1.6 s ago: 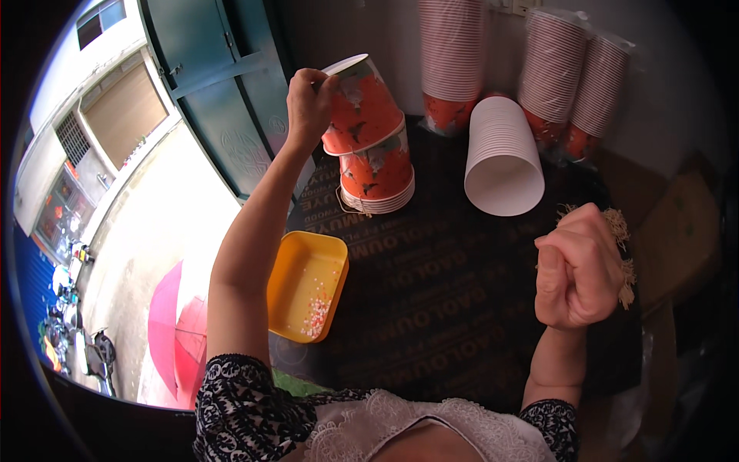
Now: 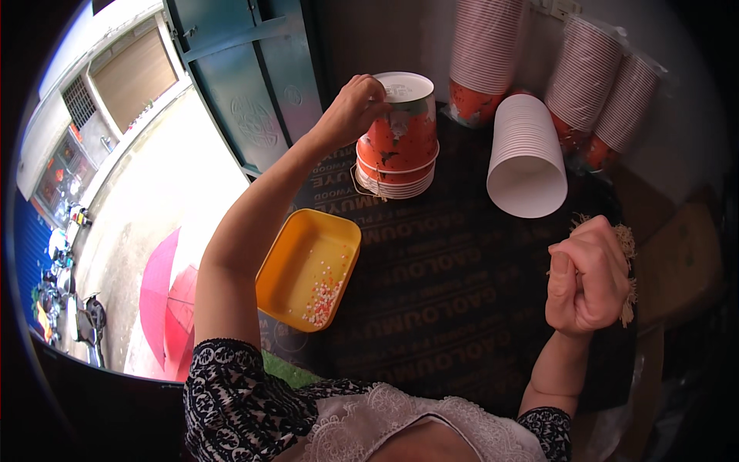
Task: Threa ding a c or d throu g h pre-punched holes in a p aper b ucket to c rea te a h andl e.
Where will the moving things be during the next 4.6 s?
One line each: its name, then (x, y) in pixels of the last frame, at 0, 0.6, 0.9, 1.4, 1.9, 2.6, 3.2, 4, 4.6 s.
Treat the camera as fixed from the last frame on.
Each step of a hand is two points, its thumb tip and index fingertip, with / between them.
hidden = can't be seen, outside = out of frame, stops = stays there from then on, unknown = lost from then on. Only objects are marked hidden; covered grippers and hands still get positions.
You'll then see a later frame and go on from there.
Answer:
orange printed paper bucket: (398, 125) (397, 131) (397, 133) (399, 136) (412, 138) (405, 135) stops
orange printed paper bucket: (527, 185) (527, 185) (527, 185) (527, 185) (527, 185) (527, 185) (526, 184) (526, 196) (522, 209)
left hand: (387, 107)/(380, 98) (388, 111)/(383, 104) (390, 114)/(384, 107) (393, 123)/(384, 115) (405, 119)/(389, 109) (471, 129)/(470, 125) (485, 175)/(478, 174) (478, 176)/(477, 164) (437, 135)/(479, 145)
right hand: (555, 243)/(560, 249) (549, 244)/(554, 250) (547, 245)/(552, 250) (554, 252)/(558, 258) (589, 181)/(591, 192) (570, 192)/(568, 185) (557, 189)/(566, 193) (558, 194)/(557, 177) (567, 190)/(566, 202)

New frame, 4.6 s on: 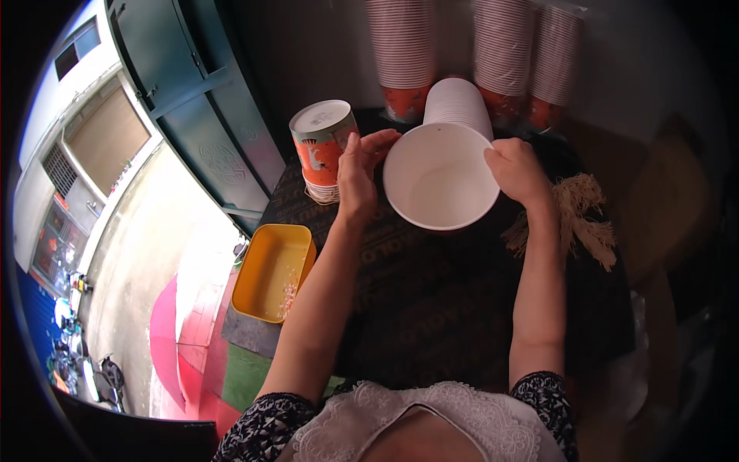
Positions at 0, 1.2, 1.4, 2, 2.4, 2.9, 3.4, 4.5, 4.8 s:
orange printed paper bucket: (441, 177) (371, 235) (386, 231) (392, 251) (396, 250) (396, 250) (398, 245) (413, 240) (409, 236)
left hand: (348, 134)/(391, 133) (369, 160)/(361, 172) (351, 188)/(351, 180) (397, 275)/(395, 240) (398, 285)/(399, 257) (399, 284)/(401, 265) (402, 281)/(403, 272) (393, 286)/(389, 280) (292, 255)/(288, 253)
right hand: (488, 149)/(494, 161) (401, 230)/(396, 228) (405, 223)/(403, 222) (434, 261)/(423, 253) (439, 268)/(425, 257) (438, 269)/(423, 253) (422, 284)/(415, 272) (407, 297)/(411, 290) (429, 280)/(432, 278)

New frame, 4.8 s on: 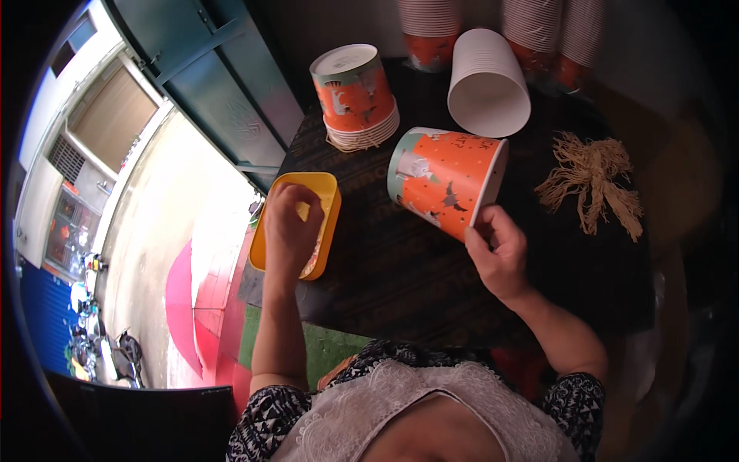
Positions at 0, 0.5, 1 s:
left hand: (317, 203)/(313, 202) (288, 200)/(288, 189) (359, 218)/(364, 210)
right hand: (467, 231)/(470, 228) (487, 203)/(490, 199) (441, 241)/(447, 224)

